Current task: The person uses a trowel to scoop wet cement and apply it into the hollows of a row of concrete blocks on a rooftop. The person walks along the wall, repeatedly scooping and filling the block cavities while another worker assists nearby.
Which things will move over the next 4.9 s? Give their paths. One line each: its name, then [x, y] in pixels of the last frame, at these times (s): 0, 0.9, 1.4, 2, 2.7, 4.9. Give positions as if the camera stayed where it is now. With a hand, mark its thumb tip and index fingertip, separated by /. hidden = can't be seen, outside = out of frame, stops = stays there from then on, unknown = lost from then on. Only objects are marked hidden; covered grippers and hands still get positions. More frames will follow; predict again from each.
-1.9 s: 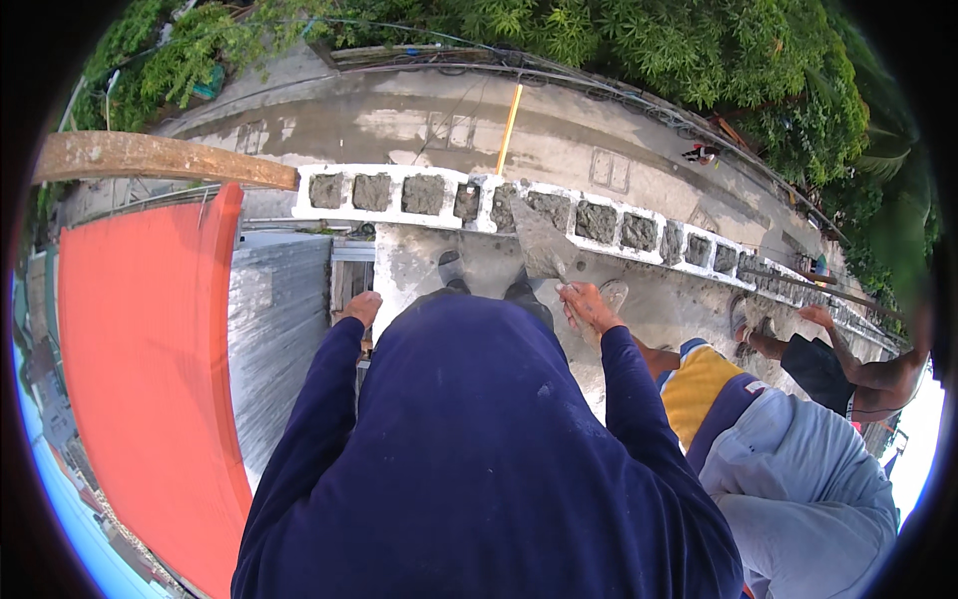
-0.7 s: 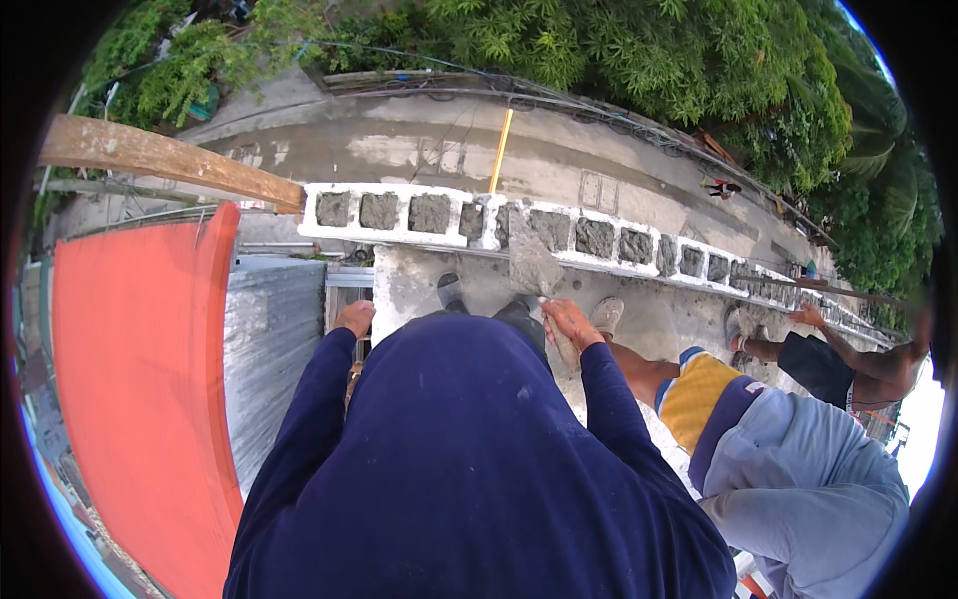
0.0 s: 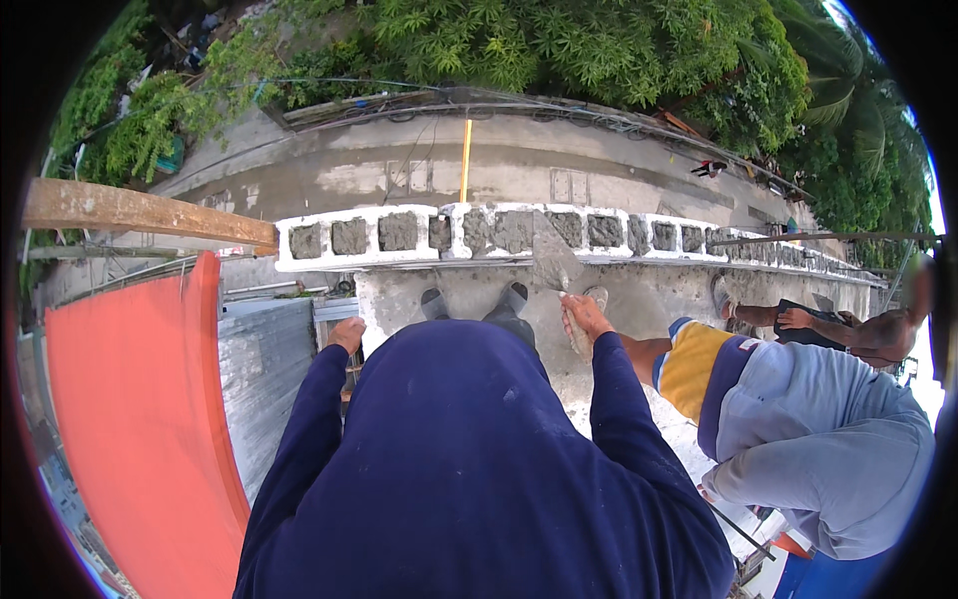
pointed steel trowel with wooden handle: [555, 261] [585, 261] [595, 256] [572, 190] [610, 227] [456, 526]
left hand: [362, 325]/[361, 323] [369, 319]/[369, 321] [401, 311]/[402, 312] [421, 334]/[418, 333] [396, 299]/[398, 299] [599, 424]/[596, 427]
right hand: [557, 293]/[560, 308] [587, 296]/[583, 311] [604, 274]/[603, 291] [572, 206]/[569, 218] [609, 269]/[614, 270] [457, 520]/[446, 522]

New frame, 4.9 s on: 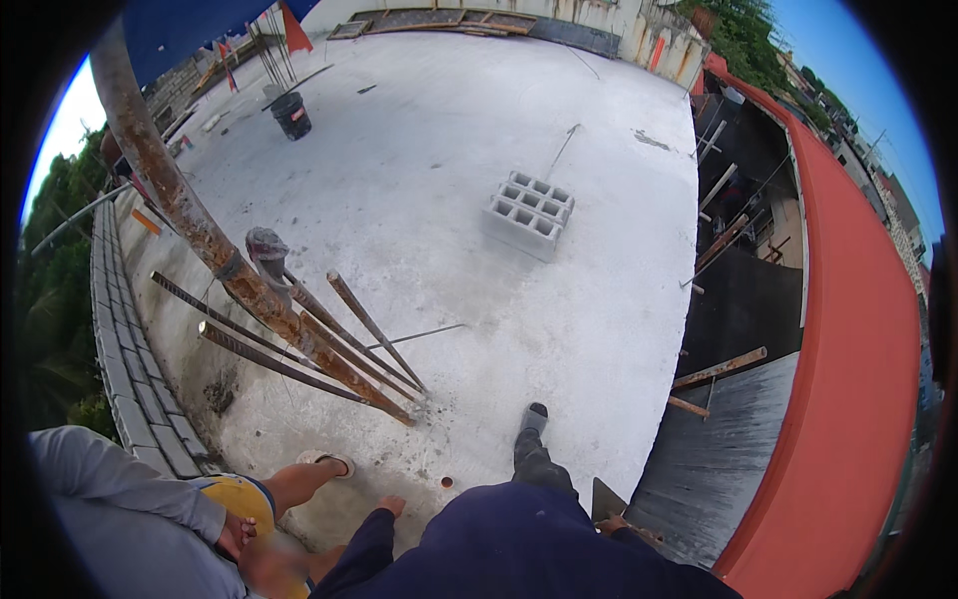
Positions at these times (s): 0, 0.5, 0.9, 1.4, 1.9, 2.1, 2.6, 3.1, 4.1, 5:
pointed steel trowel with wooden handle: [606, 505] [629, 327] [563, 250] [495, 182] [351, 140] [335, 136] [283, 132] [246, 132] [218, 138] hidden
left hand: [399, 514]/[402, 506] [459, 350]/[457, 357] [449, 339]/[446, 338] [366, 265]/[365, 272] [410, 271]/[407, 277] [355, 251]/[359, 258] [229, 198]/[229, 203] [268, 231]/[268, 234] [192, 206]/[194, 209] [164, 180]/[165, 183]
right hand: [598, 522]/[610, 516] [630, 350]/[634, 352] [579, 263]/[582, 267] [512, 194]/[514, 193] [370, 140]/[373, 138] [350, 138]/[353, 136] [317, 145]/[319, 144] [254, 128]/[256, 127] [222, 138]/[224, 136] [214, 140]/[217, 140]

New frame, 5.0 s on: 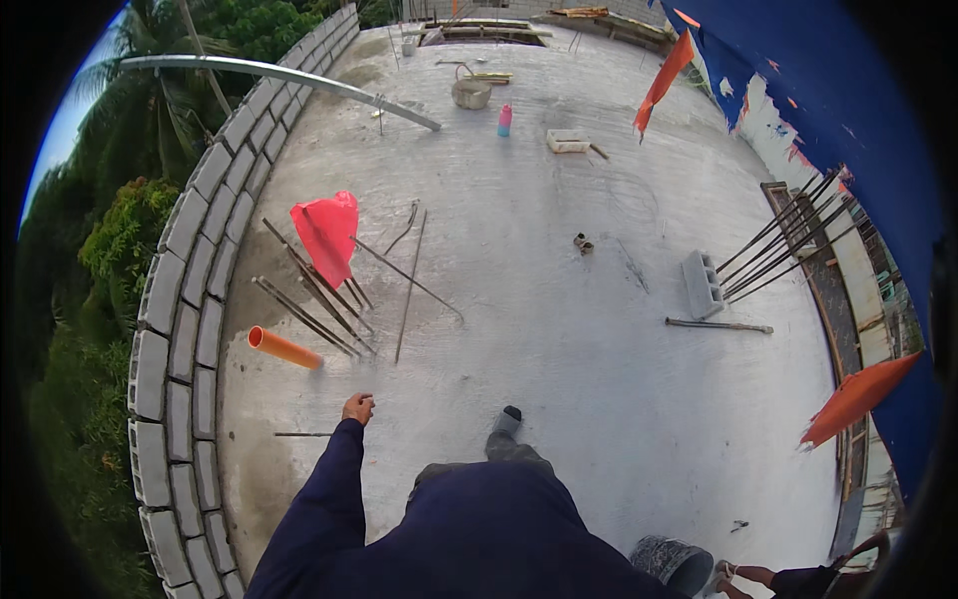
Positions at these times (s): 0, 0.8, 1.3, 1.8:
pointed steel trowel with wooden handle: hidden [582, 241] [560, 174] [498, 63]
left hand: [372, 401]/[372, 395] [420, 208]/[418, 212] unknown
right hand: [561, 527]/[566, 529] [583, 265]/[588, 274] [562, 185]/[567, 186] [505, 72]/[511, 76]

